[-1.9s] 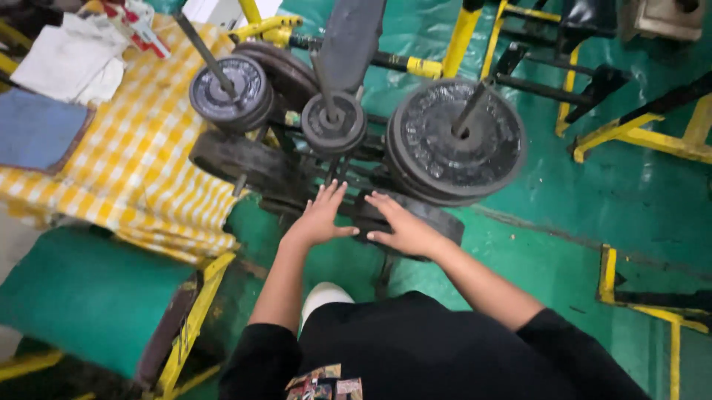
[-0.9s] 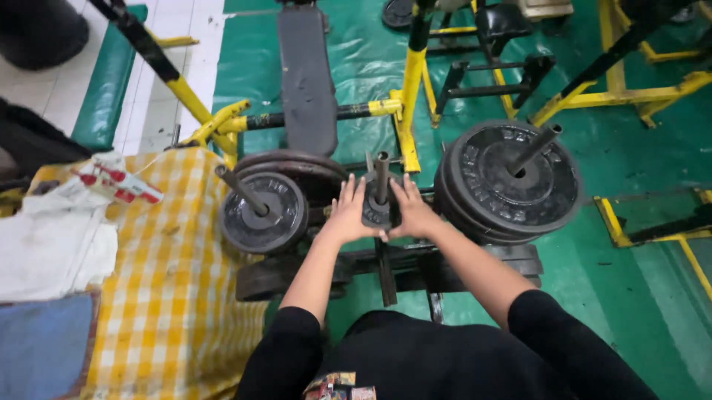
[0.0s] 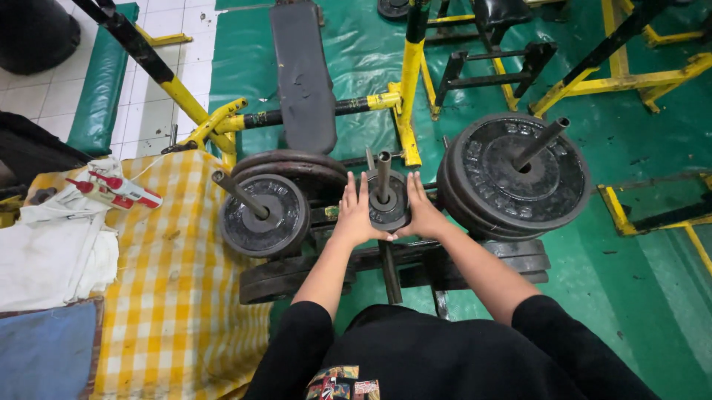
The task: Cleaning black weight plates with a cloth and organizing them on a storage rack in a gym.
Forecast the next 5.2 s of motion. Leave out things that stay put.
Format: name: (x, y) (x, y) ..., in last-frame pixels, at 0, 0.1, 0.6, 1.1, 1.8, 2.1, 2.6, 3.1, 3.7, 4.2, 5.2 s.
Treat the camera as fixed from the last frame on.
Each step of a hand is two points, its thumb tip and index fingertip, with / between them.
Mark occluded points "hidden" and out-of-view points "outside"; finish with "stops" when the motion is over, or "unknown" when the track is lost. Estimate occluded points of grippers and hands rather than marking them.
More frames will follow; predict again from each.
small black weight plate: (385, 201) (385, 200) (384, 201) (385, 202) (382, 203) (382, 201) (382, 201) (382, 200) (383, 200) (382, 199) (388, 147)
left hand: (391, 242)/(361, 173) (391, 242)/(358, 173) (391, 241)/(354, 175) (387, 241)/(357, 175) (389, 243)/(363, 179) (386, 243)/(365, 181) (383, 241)/(362, 180) (383, 241)/(360, 180) (387, 242)/(361, 177) (385, 236)/(357, 176) (389, 209)/(352, 120)
right hand: (395, 242)/(414, 172) (395, 242)/(415, 174) (397, 241)/(409, 170) (404, 237)/(410, 166) (395, 241)/(405, 175) (393, 241)/(404, 175) (395, 239)/(404, 175) (394, 238)/(408, 177) (392, 240)/(405, 175) (392, 236)/(404, 175) (399, 205)/(433, 116)

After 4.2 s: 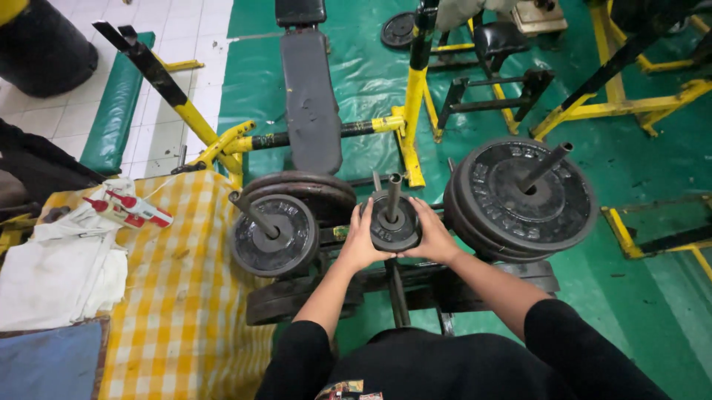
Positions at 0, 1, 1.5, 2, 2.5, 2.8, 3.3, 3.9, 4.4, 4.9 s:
small black weight plate: (392, 220) (402, 172) (472, 205) (693, 274) outside outside outside outside outside outside
left hand: (394, 257)/(367, 198) (402, 231)/(368, 145) (459, 259)/(442, 173) (659, 329)/(684, 239) outside outside outside outside outside outside
right hand: (401, 257)/(413, 197) (411, 226)/(445, 142) (465, 260)/(521, 184) (653, 327)/outside outside outside outside outside outside outside

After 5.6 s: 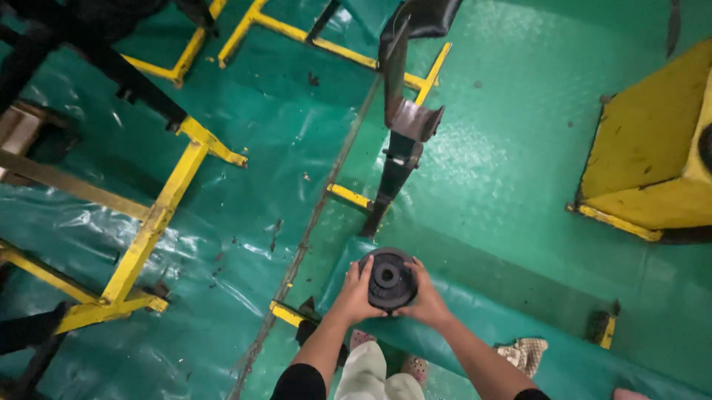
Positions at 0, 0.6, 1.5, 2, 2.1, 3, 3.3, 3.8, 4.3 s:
left hand: (384, 318)/(368, 256) (375, 314)/(364, 258) (375, 342)/(364, 282) outside/(358, 368) outside/(338, 396) outside outside outside outside
right hand: (395, 316)/(408, 262) (389, 312)/(396, 267) outside/(478, 362) outside/(489, 361) outside/(470, 373) outside outside outside outside

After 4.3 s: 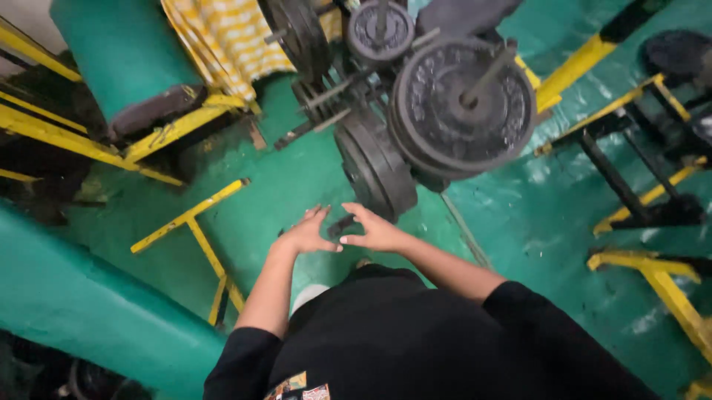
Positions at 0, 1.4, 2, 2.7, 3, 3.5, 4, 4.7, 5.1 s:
small black weight plate: (380, 30) outside (373, 15) (372, 7) (372, 6) (370, 7) (372, 10) outside outside
left hand: (338, 251)/(326, 202) (353, 19)/outside (346, 53)/outside (346, 49)/outside (344, 49)/outside (342, 48)/outside (343, 48)/outside (346, 33)/outside outside
right hand: (345, 243)/(345, 204) (360, 34)/(400, 10) (351, 62)/(413, 25) (349, 56)/(414, 17) (343, 55)/(407, 18) (340, 52)/(402, 15) (347, 54)/(404, 21) (353, 38)/(409, 3) outside

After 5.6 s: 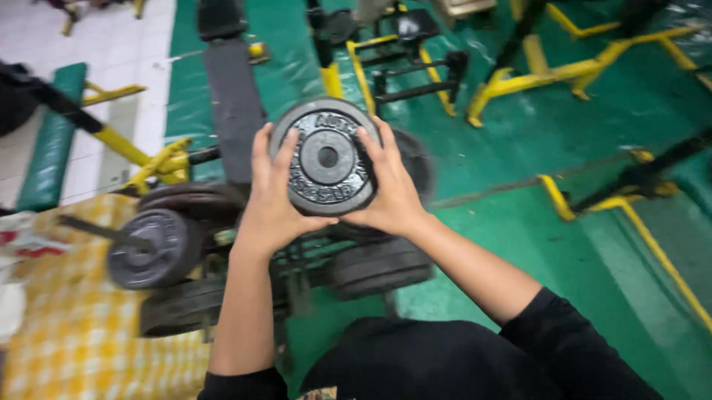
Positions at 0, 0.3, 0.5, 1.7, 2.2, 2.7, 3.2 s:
small black weight plate: (327, 157) (563, 190) (643, 221) outside outside outside outside
left hand: (333, 222)/(289, 129) (540, 247)/(550, 155) (614, 269)/(639, 183) outside outside outside outside
right hand: (339, 215)/(362, 128) (540, 244)/(602, 174) (614, 266)/(691, 212) outside outside outside outside

